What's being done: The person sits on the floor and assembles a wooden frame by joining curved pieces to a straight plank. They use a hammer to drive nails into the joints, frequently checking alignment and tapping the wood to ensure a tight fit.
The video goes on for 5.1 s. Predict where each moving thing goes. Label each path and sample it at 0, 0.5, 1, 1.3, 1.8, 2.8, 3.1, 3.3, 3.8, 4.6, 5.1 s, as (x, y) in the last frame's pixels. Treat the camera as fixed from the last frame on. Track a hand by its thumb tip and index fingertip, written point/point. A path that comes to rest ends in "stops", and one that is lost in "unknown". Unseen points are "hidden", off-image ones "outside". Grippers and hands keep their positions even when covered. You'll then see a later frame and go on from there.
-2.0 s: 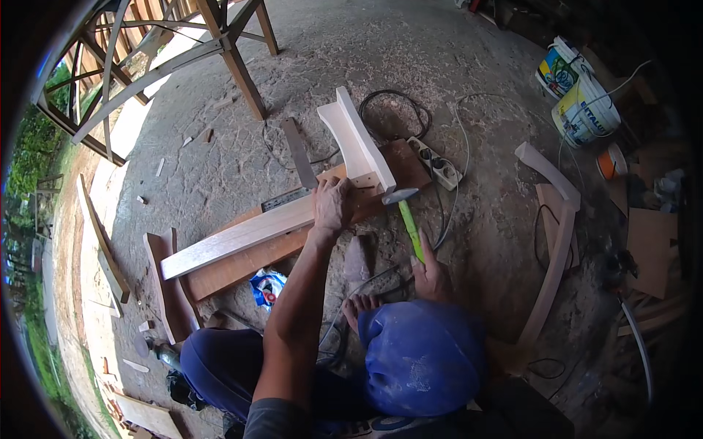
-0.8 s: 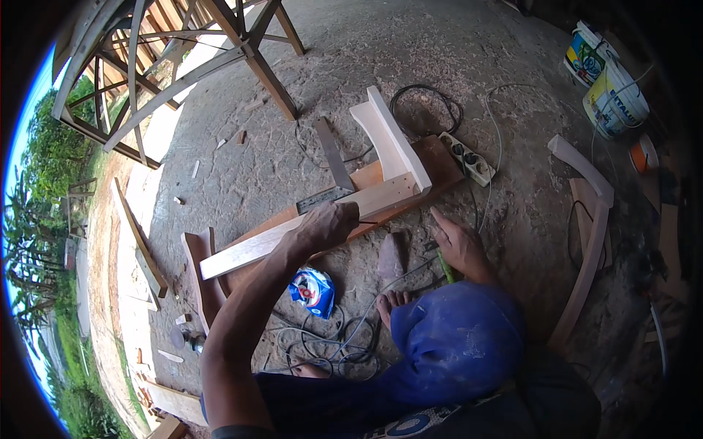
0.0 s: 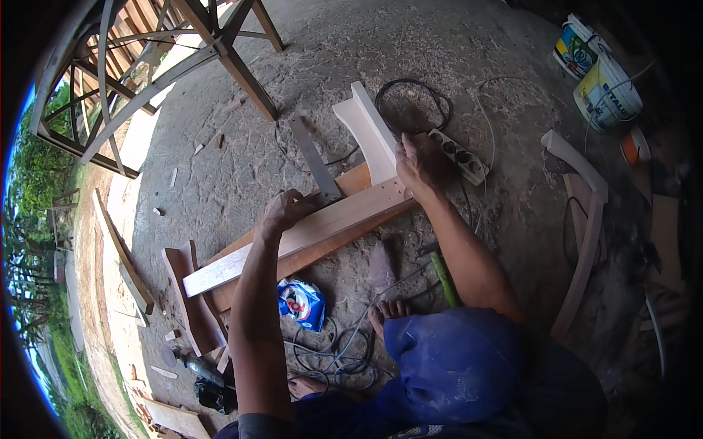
metal try square: (323, 178) (316, 164) (365, 148) (372, 142) (371, 142) (375, 143) (380, 143) (360, 151) (355, 148) stops
long pale wooden rail with curved end piece: (313, 227) (313, 227) (313, 227) (313, 227) (313, 227) (313, 227) (313, 227) (313, 227) (313, 227) (294, 234) (314, 236)
curved pinkish wooden end piece: (191, 299) (191, 299) (191, 299) (191, 299) (191, 299) (191, 299) (191, 299) (191, 299) (191, 299) (185, 273) (187, 255)
left hand: (310, 206)/(300, 202) (298, 188)/(299, 187) (355, 185)/(353, 178) (366, 180)/(365, 176) (364, 183)/(362, 178) (369, 181)/(366, 176) (374, 177)/(370, 174) (349, 180)/(346, 174) (187, 288)/(180, 282) (193, 295)/(194, 289) (198, 280)/(195, 276)
right hand: (398, 143)/(404, 133) (387, 145)/(393, 135) (396, 141)/(403, 132) (401, 140)/(407, 131) (403, 137)/(411, 127) (406, 135)/(416, 123) (406, 137)/(418, 121) (395, 158)/(400, 127) (376, 171)/(362, 140) (320, 245)/(289, 218) (322, 254)/(302, 226)

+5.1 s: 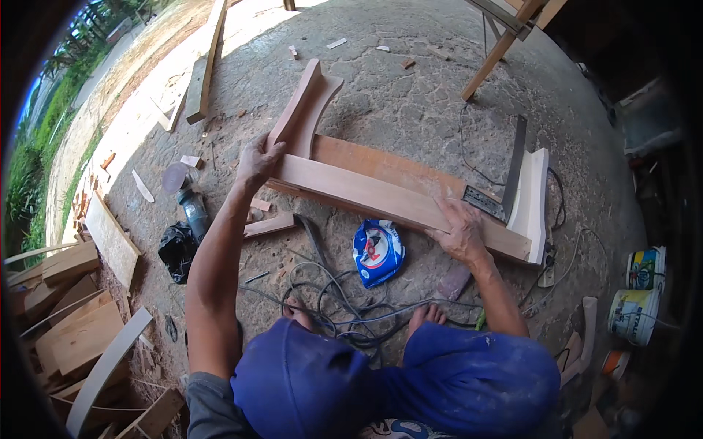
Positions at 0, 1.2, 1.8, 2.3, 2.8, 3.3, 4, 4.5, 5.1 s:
long pale wooden rail with curved end piece: (406, 206) (401, 196) (397, 194) (397, 195) (398, 195) (393, 194) (408, 192) (403, 196) (397, 196)
curved pinkish wooden end piece: (301, 113) (288, 124) (288, 124) (288, 124) (291, 121) (287, 120) (290, 123) stops
left hand: (283, 144)/(278, 137) (311, 176)/(282, 184) (315, 183)/(286, 186) (314, 183)/(289, 183) (272, 181)/(268, 163) (271, 185)/(261, 167) (274, 186)/(270, 177) (271, 186)/(270, 179) (284, 174)/(270, 179)
right hand: (429, 233)/(437, 197) (432, 229)/(437, 194) (431, 227)/(437, 192) (432, 228)/(437, 192) (432, 227)/(435, 192) (430, 226)/(433, 190) (306, 192)/(302, 159) (304, 190)/(295, 154) (302, 192)/(294, 154)

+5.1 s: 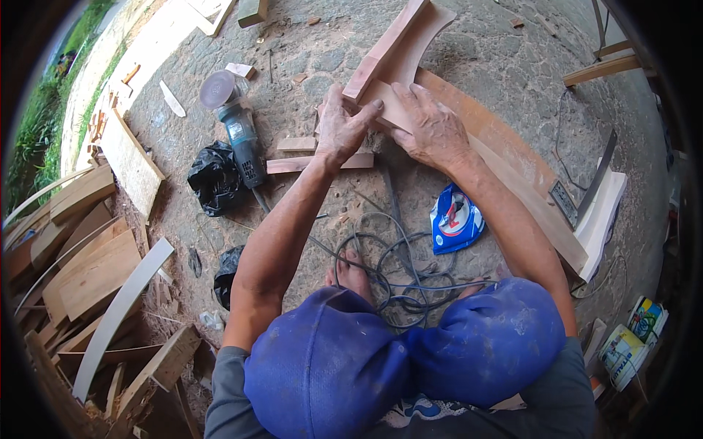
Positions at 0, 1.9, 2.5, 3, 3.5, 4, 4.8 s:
hammer with green handle: (527, 316) (527, 316) (527, 316) (527, 316) (527, 316) (527, 316) (474, 142)
left hand: (380, 104)/(356, 104) (206, 186)/(202, 186) (378, 109)/(380, 103) (377, 107)/(375, 103) (362, 100)/(363, 96) (361, 97)/(363, 95) (384, 106)/(384, 99)
right hand: (396, 131)/(400, 84) (412, 145)/(408, 134) (418, 146)/(408, 126) (416, 148)/(404, 126) (511, 192)/(507, 158) (505, 311)/(520, 306) (474, 187)/(487, 144)

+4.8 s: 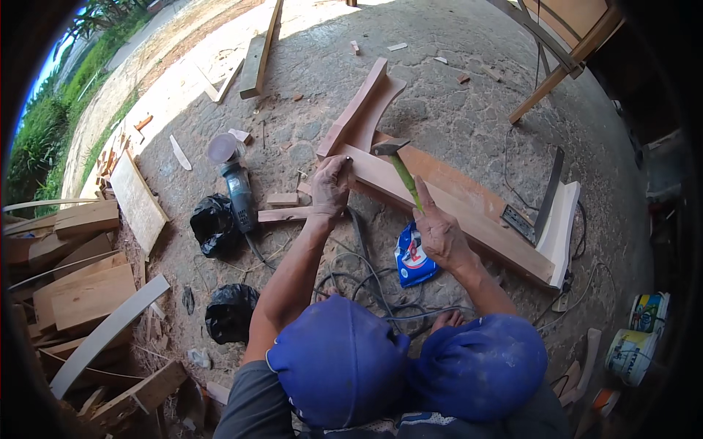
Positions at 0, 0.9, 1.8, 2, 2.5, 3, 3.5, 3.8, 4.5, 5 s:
hammer with green handle: (403, 173) (365, 156) (388, 142) (389, 141) (391, 158) (332, 178) (327, 170) (376, 152) (363, 138) (345, 147)
long pale wooden rail with curved end piece: (453, 211) (453, 211) (453, 211) (456, 217) (462, 221) (444, 201) (447, 207) (452, 214) stops
left hand: (349, 165)/(349, 160) (348, 169)/(348, 161) (358, 184)/(323, 178) (368, 172)/(348, 169) (370, 175)/(326, 170) (372, 174)/(361, 170) (371, 176)/(349, 169) (370, 174)/(317, 169) (369, 178)/(317, 164) unknown
right hand: (421, 217)/(425, 179) (401, 213)/(391, 171) (404, 176)/(403, 148) (405, 179)/(405, 150) (421, 203)/(417, 169) (392, 210)/(368, 189) (388, 208)/(368, 181) (412, 204)/(407, 173) (410, 208)/(395, 170) (405, 199)/(396, 165)

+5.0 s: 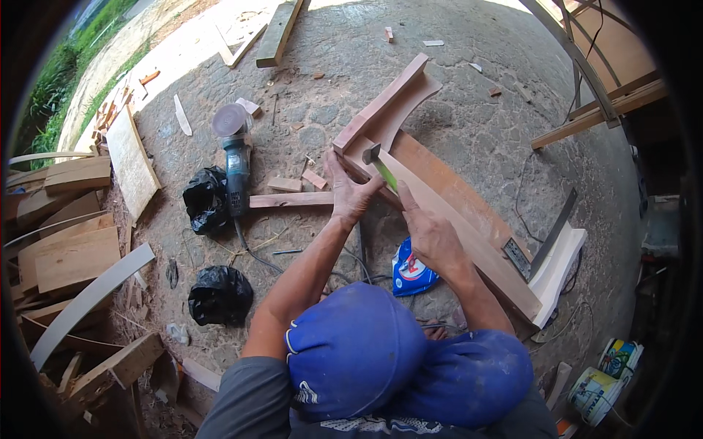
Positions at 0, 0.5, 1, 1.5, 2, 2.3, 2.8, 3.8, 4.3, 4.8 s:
hammer with green handle: (383, 170) (391, 159) (466, 166) (381, 170) (470, 296) (479, 310) (489, 322) stops
metal try square: (545, 248) (545, 248) (545, 248) (545, 248) (545, 248) (545, 248) (545, 248) (545, 248) (545, 248) (537, 234)
long pale wooden rail with curved end piece: (459, 227) (457, 224) (439, 212) (453, 221) (479, 246) (481, 249) (464, 239) (496, 254) (565, 220) (578, 181)
curved pinkish wooden end piece: (387, 105) (387, 105) (387, 105) (387, 105) (387, 105) (387, 105) (394, 105) (376, 99) (389, 52) (388, 20)
right hand: (418, 213)/(417, 176) (421, 205)/(421, 167) (432, 213)/(449, 173) (413, 222)/(399, 185) (434, 321)/(446, 297) (449, 331)/(453, 316) (541, 327)/(545, 320) (459, 291)/(465, 272) (484, 247)/(489, 234) (485, 223)/(492, 201)

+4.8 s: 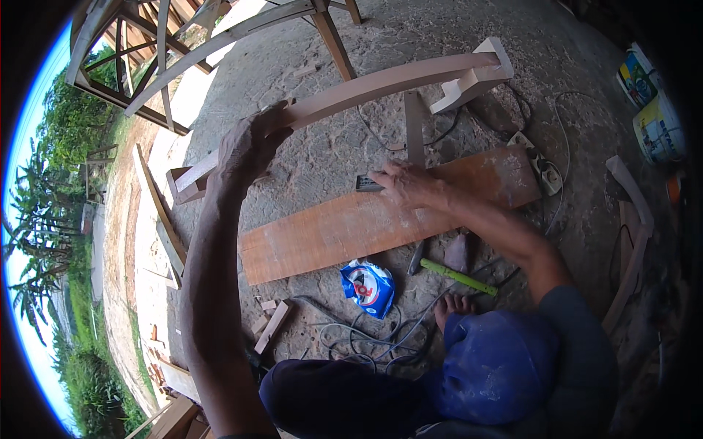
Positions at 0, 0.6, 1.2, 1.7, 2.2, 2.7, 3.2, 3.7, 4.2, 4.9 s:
metal try square: (415, 151) (404, 113) stops
long pale wooden rail with curved end piece: (346, 94) (327, 91) (321, 102) (331, 100) (336, 87) (316, 102) (334, 96) (322, 101) (318, 101) (314, 107)
curved pinkish wooden end piece: (185, 187) (187, 176) (189, 183) (192, 182) (184, 182) (198, 172) (183, 172) (190, 178) (189, 182) (198, 183)
wide orange-brown plank: (379, 217) (371, 221) (374, 222) (376, 222) (388, 220) (380, 222) (339, 222) (311, 227) (303, 233) (308, 235)
left hand: (285, 130)/(283, 105) (291, 118)/(283, 91) (296, 121)/(290, 107) (296, 125)/(291, 99) (286, 118)/(278, 91) (297, 117)/(292, 100) (296, 117)/(288, 93) (299, 118)/(292, 98) (297, 121)/(290, 96) (299, 124)/(291, 98)
right hand: (387, 194)/(371, 174) (386, 187)/(394, 179) (400, 209)/(399, 176) (468, 254)/(447, 206) (466, 211)/(449, 170) (510, 163)/(523, 142) (459, 188)/(467, 159) (427, 241)/(390, 206) (419, 231)/(378, 186) (402, 199)/(395, 167)

